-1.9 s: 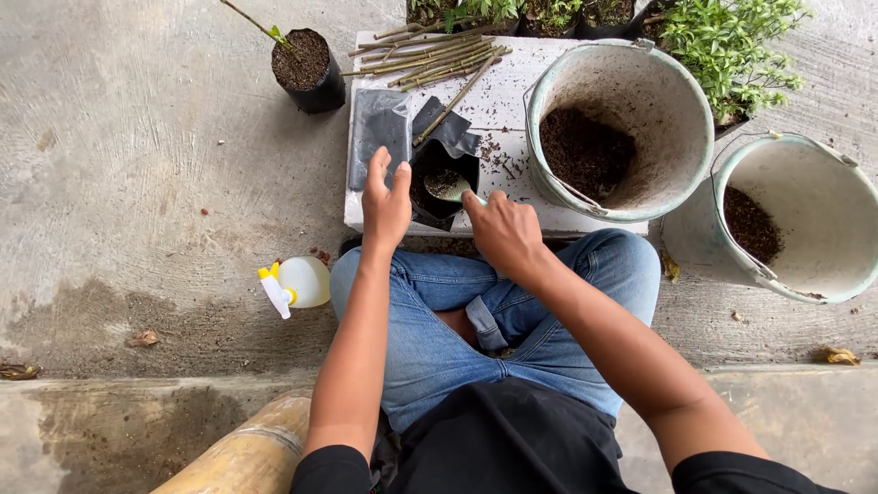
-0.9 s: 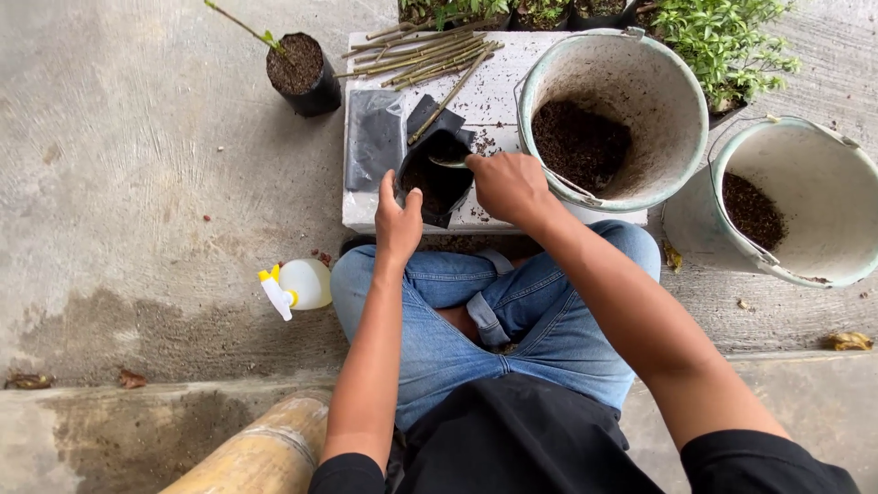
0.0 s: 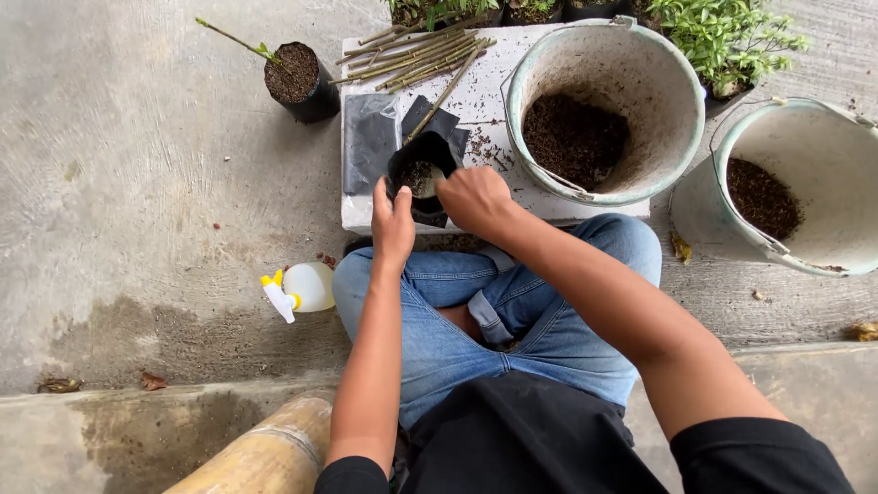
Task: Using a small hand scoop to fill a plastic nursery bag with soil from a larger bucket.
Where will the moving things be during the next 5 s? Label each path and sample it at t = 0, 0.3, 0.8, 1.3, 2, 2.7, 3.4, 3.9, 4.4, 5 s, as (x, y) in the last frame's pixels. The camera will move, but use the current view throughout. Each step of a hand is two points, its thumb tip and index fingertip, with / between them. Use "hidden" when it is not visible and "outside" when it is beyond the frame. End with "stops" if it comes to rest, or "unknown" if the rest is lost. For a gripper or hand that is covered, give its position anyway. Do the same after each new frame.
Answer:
small pale green hand scoop: (429, 180) (427, 169) (440, 180) (503, 153) (612, 92) (589, 144) (585, 140) (609, 123) (505, 161) (442, 195)
left hand: (403, 185)/(383, 177) (399, 183)/(383, 178) (396, 187)/(384, 185) (389, 190)/(355, 176) (614, 170)/(525, 119) (606, 169)/(521, 118) (609, 171)/(528, 120) (512, 165)/(467, 132) (385, 186)/(382, 187) (373, 189)/(382, 187)
right hand: (457, 194)/(448, 189) (456, 180)/(454, 178) (470, 195)/(470, 193) (543, 168)/(533, 161) (637, 100)/(638, 99) (612, 141)/(604, 134) (603, 145)/(596, 135) (636, 137)/(628, 122) (542, 178)/(527, 162) (475, 200)/(462, 191)

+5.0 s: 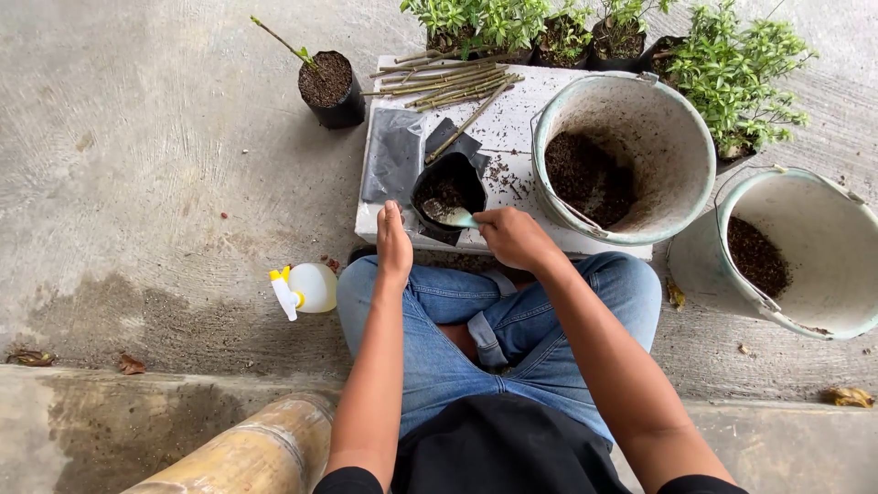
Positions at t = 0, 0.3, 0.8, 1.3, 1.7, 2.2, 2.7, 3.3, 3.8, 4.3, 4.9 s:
small pale green hand scoop: (454, 215) (449, 204) (450, 201) (442, 211) (443, 205) (462, 202) (461, 200) (470, 177) (461, 181) (461, 192) (451, 211)
left hand: (388, 201)/(396, 201) (386, 201)/(398, 201) (394, 200)/(404, 200) (392, 199)/(401, 201) (394, 200)/(404, 202) (394, 200)/(404, 203) (396, 201)/(398, 201) (398, 195)/(404, 193) (395, 187)/(408, 190) (389, 192)/(408, 192) (398, 195)/(414, 204)
right hand: (486, 224)/(473, 213) (487, 213)/(476, 203) (482, 212)/(473, 207) (476, 222)/(467, 214) (481, 216)/(469, 205) (490, 224)/(473, 196) (490, 219)/(477, 199) (509, 206)/(484, 178) (498, 215)/(473, 183) (494, 220)/(475, 196) (482, 236)/(462, 218)

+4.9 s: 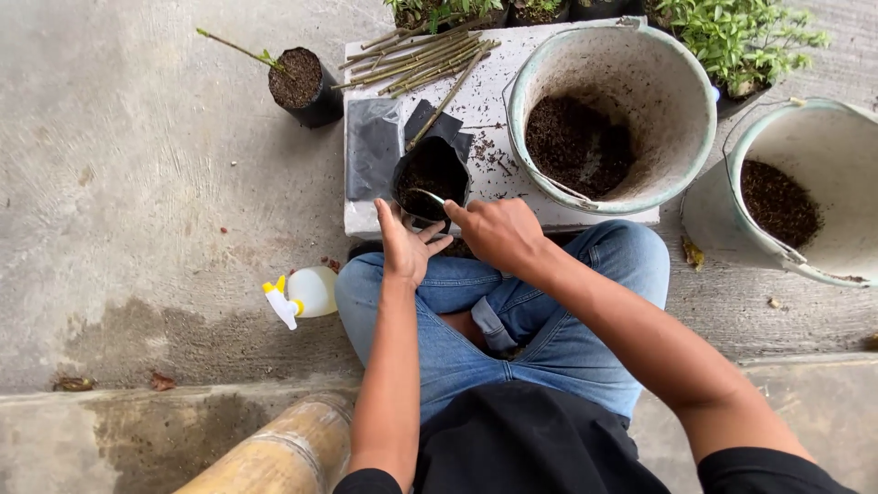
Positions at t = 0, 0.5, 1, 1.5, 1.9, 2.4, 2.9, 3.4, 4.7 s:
small pale green hand scoop: (432, 196) (441, 184) (446, 175) (450, 169) (448, 172) (437, 178) (424, 205) (434, 208) (611, 98)
left hand: (373, 189)/(397, 192) (376, 194)/(400, 197) (379, 194)/(402, 196) (359, 185)/(389, 182) (355, 175)/(389, 167) (353, 182)/(392, 174) (348, 186)/(386, 180) (346, 186)/(381, 179) (617, 180)/(529, 114)
right hand: (468, 218)/(446, 202) (477, 214)/(456, 189) (484, 204)/(462, 183) (486, 200)/(466, 179) (481, 198)/(461, 180) (467, 195)/(450, 179) (458, 213)/(445, 201) (466, 216)/(454, 203) (641, 102)/(643, 95)

